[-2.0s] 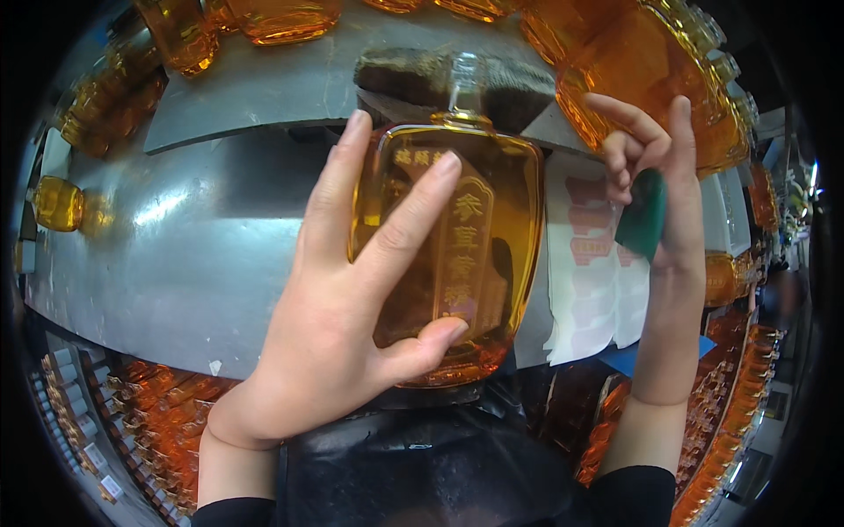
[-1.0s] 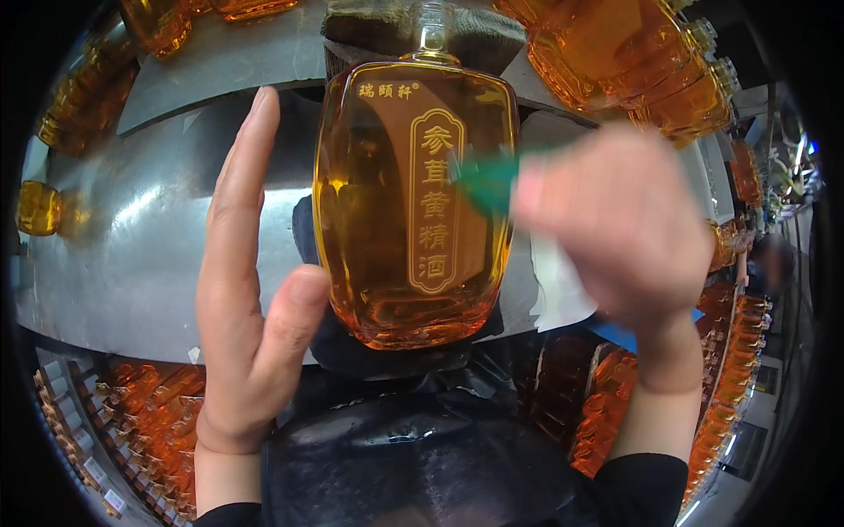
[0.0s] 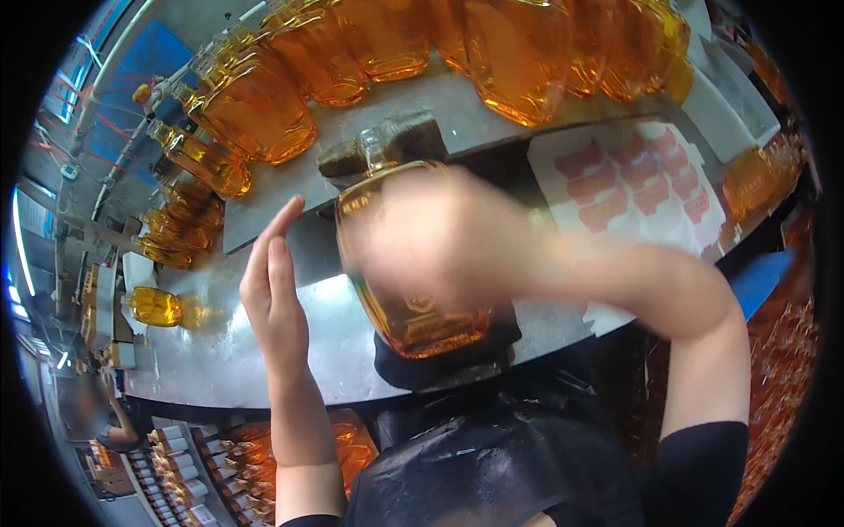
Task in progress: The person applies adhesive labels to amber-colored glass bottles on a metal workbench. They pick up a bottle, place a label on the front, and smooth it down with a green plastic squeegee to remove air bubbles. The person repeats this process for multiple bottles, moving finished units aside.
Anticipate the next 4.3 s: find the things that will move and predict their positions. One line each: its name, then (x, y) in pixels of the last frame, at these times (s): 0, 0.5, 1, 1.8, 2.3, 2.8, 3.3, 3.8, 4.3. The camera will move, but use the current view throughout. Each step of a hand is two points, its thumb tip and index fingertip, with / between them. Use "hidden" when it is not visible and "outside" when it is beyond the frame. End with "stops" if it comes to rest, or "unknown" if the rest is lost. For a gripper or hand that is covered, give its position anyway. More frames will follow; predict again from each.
green plastic squeegee: (322, 212) (308, 129) (381, 315) (513, 234) (593, 156) (679, 205) (689, 280) hidden hidden
amber glass bottle: (415, 263) (415, 263) (406, 235) (207, 198) stops
amber glass bottle: (154, 307) (154, 307) (154, 307) (154, 307) (164, 312) (248, 350) (399, 275) (385, 258) (413, 256)
pink label with gold lettering: (415, 300) (415, 300) (397, 237) (210, 196) (210, 196) hidden hidden hidden hidden
pink label with gold lettering: hidden hidden hidden hidden hidden hidden (698, 212) (681, 266) (407, 208)
left hand: (270, 241)/(287, 207) (246, 241)/(268, 210) (370, 123)/(351, 128) (157, 177)/(133, 166) (163, 306)/(155, 321) (210, 358)/(211, 337) (337, 231)/(366, 222) (341, 259)/(334, 223) (382, 302)/(336, 235)
right hand: (382, 281)/(377, 271) (328, 170)/(321, 152) (427, 346)/(420, 339) (498, 241)/(518, 191) (587, 152)/(582, 135) (701, 159)/(679, 160) (687, 240)/(691, 220) (678, 306)/(681, 277) (470, 234)/(436, 221)

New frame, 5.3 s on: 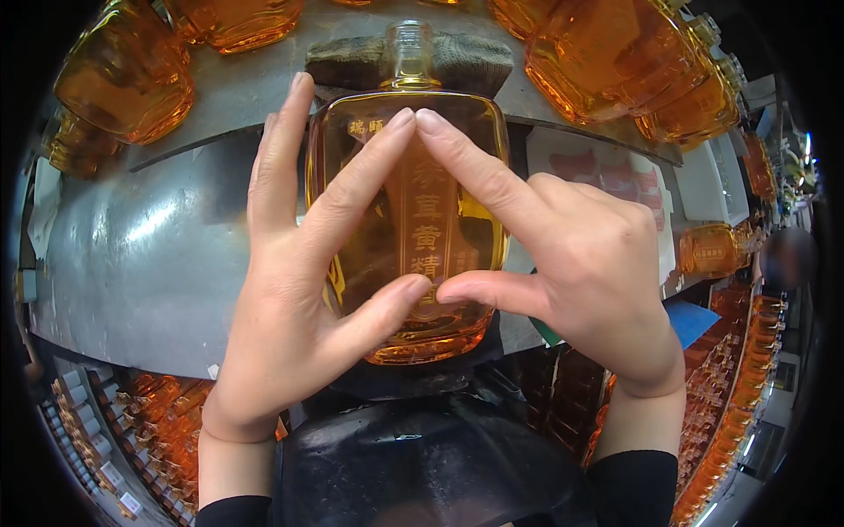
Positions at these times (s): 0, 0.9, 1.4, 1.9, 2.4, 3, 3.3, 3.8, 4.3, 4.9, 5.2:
green plastic squeegee: (545, 329) (547, 328) (542, 317) (391, 128) (496, 242) (340, 399) (370, 348) (388, 383) (541, 359) (600, 305) (607, 266)
amber glass bottle: (409, 224) (409, 225) (413, 224) (413, 221) (410, 217) (410, 217) (410, 217) (410, 217) (385, 243) outside outside
pink label with gold lettering: (425, 217) (421, 222) (425, 220) (412, 214) (422, 225) (422, 225) (422, 225) (422, 225) (413, 275) hidden hidden
left hand: (413, 283)/(388, 129) (428, 292)/(370, 125) (428, 297)/(387, 137) (431, 312)/(318, 111) (333, 308)/(282, 146) (260, 283)/(250, 165) (285, 278)/(260, 162) (300, 91)/(316, 40) (406, 51)/(363, 49) outside unknown
right hand: (460, 298)/(444, 133) (460, 297)/(438, 139) (463, 298)/(454, 129) (426, 113)/(393, 45) (526, 310)/(512, 310) (383, 345)/(375, 333) (415, 382)/(389, 381) (419, 386)/(420, 382) (533, 362)/(567, 343) (599, 302)/(616, 291) (600, 262)/(613, 246)

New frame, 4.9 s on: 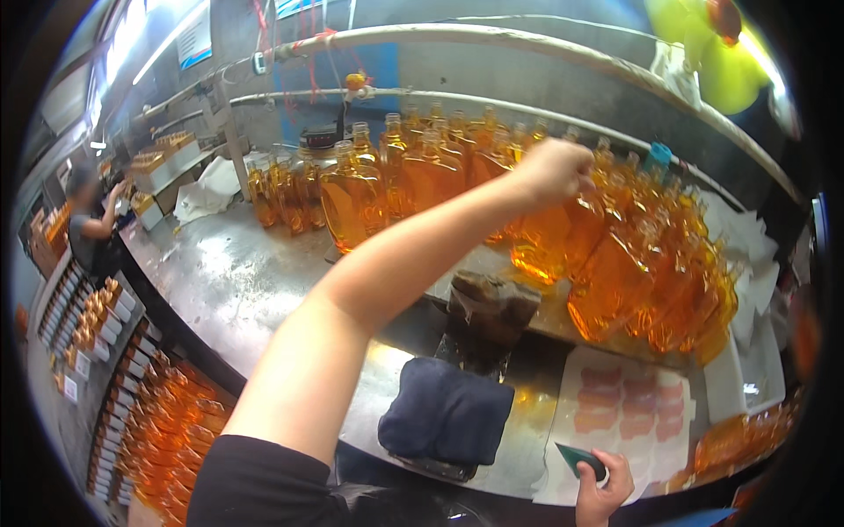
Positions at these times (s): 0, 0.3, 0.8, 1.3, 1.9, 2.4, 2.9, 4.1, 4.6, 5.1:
green plastic squeegee: (580, 462) (595, 439) (605, 428) (616, 468) outside outside hidden (516, 409) (509, 417) (597, 363)
amber glass bottle: (314, 195) (314, 195) (310, 190) (292, 335) (442, 373) (460, 374) (479, 370) (469, 359) (473, 366) (481, 371)
pink label with gold lettering: hidden hidden hidden hidden (582, 456) (578, 487) (478, 363) (479, 359) stops
left hand: (588, 185)/(582, 177) (449, 156)/(448, 127) (321, 203)/(301, 202) (272, 317)/(281, 305) (429, 335)/(432, 308) (417, 456)/(448, 420) (452, 428)/(444, 331) (453, 372)/(449, 292) (459, 393)/(475, 319) (470, 398)/(474, 310)
right hand: (580, 461)/(594, 452) (590, 436)/(602, 424) (602, 423)/(613, 408) (641, 434)/(629, 432) (560, 495)/(572, 471) (580, 505)/(581, 497) (486, 403)/(478, 372) (484, 395)/(516, 318) (476, 400)/(493, 330) (615, 318)/(599, 320)

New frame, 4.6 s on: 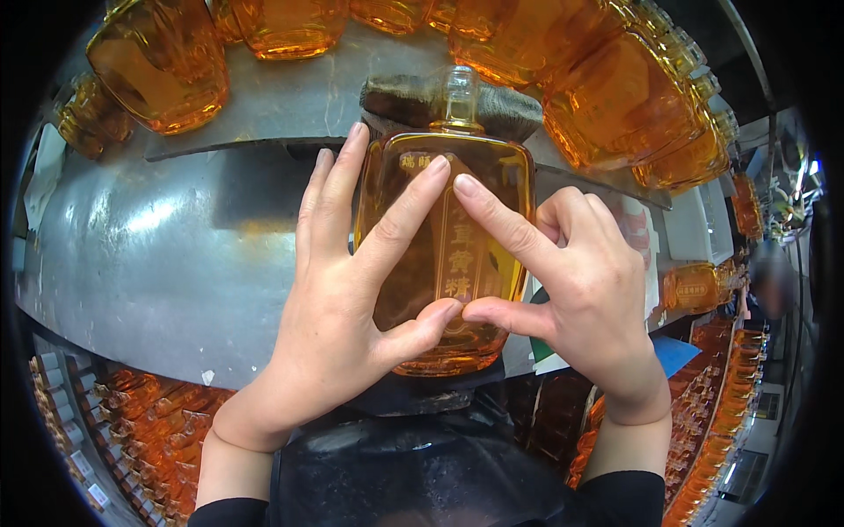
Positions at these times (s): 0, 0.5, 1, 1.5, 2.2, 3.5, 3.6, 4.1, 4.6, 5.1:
green plastic squeegee: (542, 345) (623, 222) (417, 99) (487, 385) (420, 331) (641, 271) (642, 260) (625, 278) (586, 337) hidden
amber glass bottle: (442, 250) (451, 250) (454, 250) (413, 20) stops
amber glass bottle: hidden hidden hidden hidden hidden (84, 109) (84, 109) (133, 178) (335, 267) (372, 255)
pink label with gold lettering: hidden hidden hidden hidden hidden hidden hidden hidden (613, 264) (580, 328)
left hand: (431, 299)/(430, 169) (453, 305)/(429, 155) (462, 331)/(368, 148) (357, 299)/(338, 186) (381, 118)/(400, 70) unknown
right hand: (469, 314)/(470, 186) (656, 166)/(611, 154) (474, 138)/(445, 115) (524, 351)/(504, 358) (471, 340)/(458, 335) (633, 258)/(642, 241) (637, 252)/(645, 235) (635, 278)/(644, 261) (598, 293)/(601, 273) (567, 368)/(582, 336)

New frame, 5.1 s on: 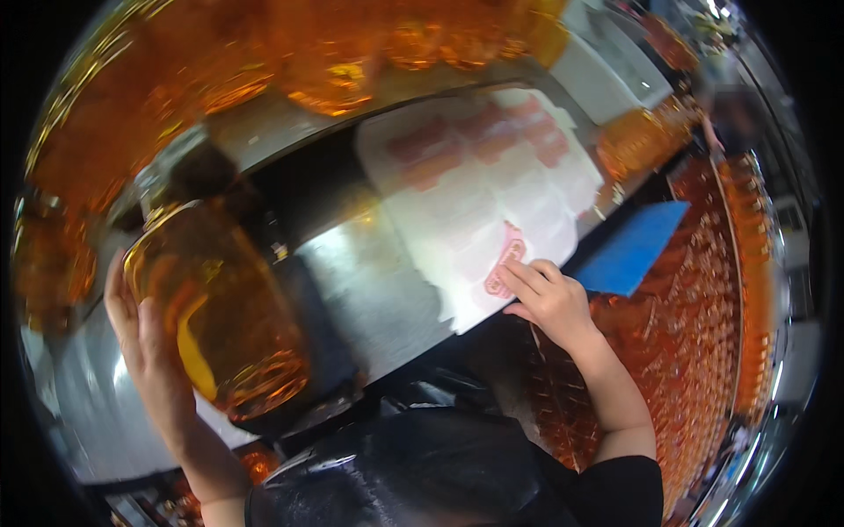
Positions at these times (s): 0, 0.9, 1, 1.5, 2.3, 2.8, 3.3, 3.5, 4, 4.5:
green plastic squeegee: hidden hidden hidden (283, 353) (305, 346) (271, 356) (183, 271) (140, 253) (311, 400) (226, 418)
amber glass bottle: (218, 310) (227, 299) (215, 301) (206, 302) (222, 298) (200, 306) (208, 301) (192, 312) stops
pink label with gold lettering: (506, 261) (242, 299) (238, 299) (217, 292) (234, 288) (210, 297) (221, 301) (200, 299) stops
left hand: (138, 299)/(119, 251) (303, 389)/(180, 310) (286, 387)/(174, 288) (248, 333)/(170, 235) (252, 341)/(192, 246) (245, 350)/(165, 244) (270, 350)/(149, 249) (240, 377)/(147, 264) (170, 374)/(151, 291) (125, 309)/(122, 247)
right hand: (516, 308)/(508, 270) (292, 376)/(246, 332) (279, 366)/(236, 272) (257, 350)/(197, 235) (277, 341)/(220, 240) (224, 335)/(210, 204) (217, 280)/(159, 244) (176, 236)/(136, 251) (336, 395)/(307, 418) (269, 420)/(258, 408)

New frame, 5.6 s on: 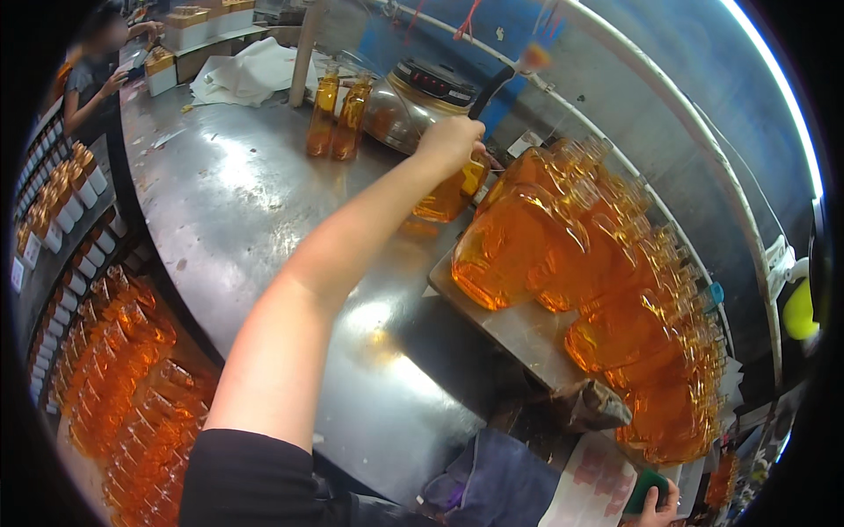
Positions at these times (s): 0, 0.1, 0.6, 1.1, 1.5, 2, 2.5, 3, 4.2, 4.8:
green plastic squeegee: (646, 493) (648, 488) (641, 467) (631, 505) outside outside outside hidden (573, 524) (577, 523)
amber glass bottle: (451, 187) (450, 193) (433, 198) stops
amber glass bottle: (350, 121) (350, 121) (355, 116) (455, 431) (576, 481) (562, 475) stops
pink label with gold lettering: hidden hidden hidden hidden (616, 511) outside outside (588, 476) (580, 472) (581, 472)
left hand: (482, 149)/(474, 139) (481, 164)/(476, 148) (366, 132)/(350, 114) (367, 421)/(381, 322) (559, 407)/(546, 405) (532, 429)/(520, 370) (490, 519)/(541, 423) (509, 522)/(557, 428) (538, 493)/(578, 433) (531, 492)/(581, 434)
right hand: (648, 485)/(654, 475) (651, 479)/(655, 471) (638, 469)/(645, 460) (639, 505)/(651, 488) outside outside outside (546, 514)/(564, 495) (546, 505)/(585, 449) (548, 509)/(598, 444)

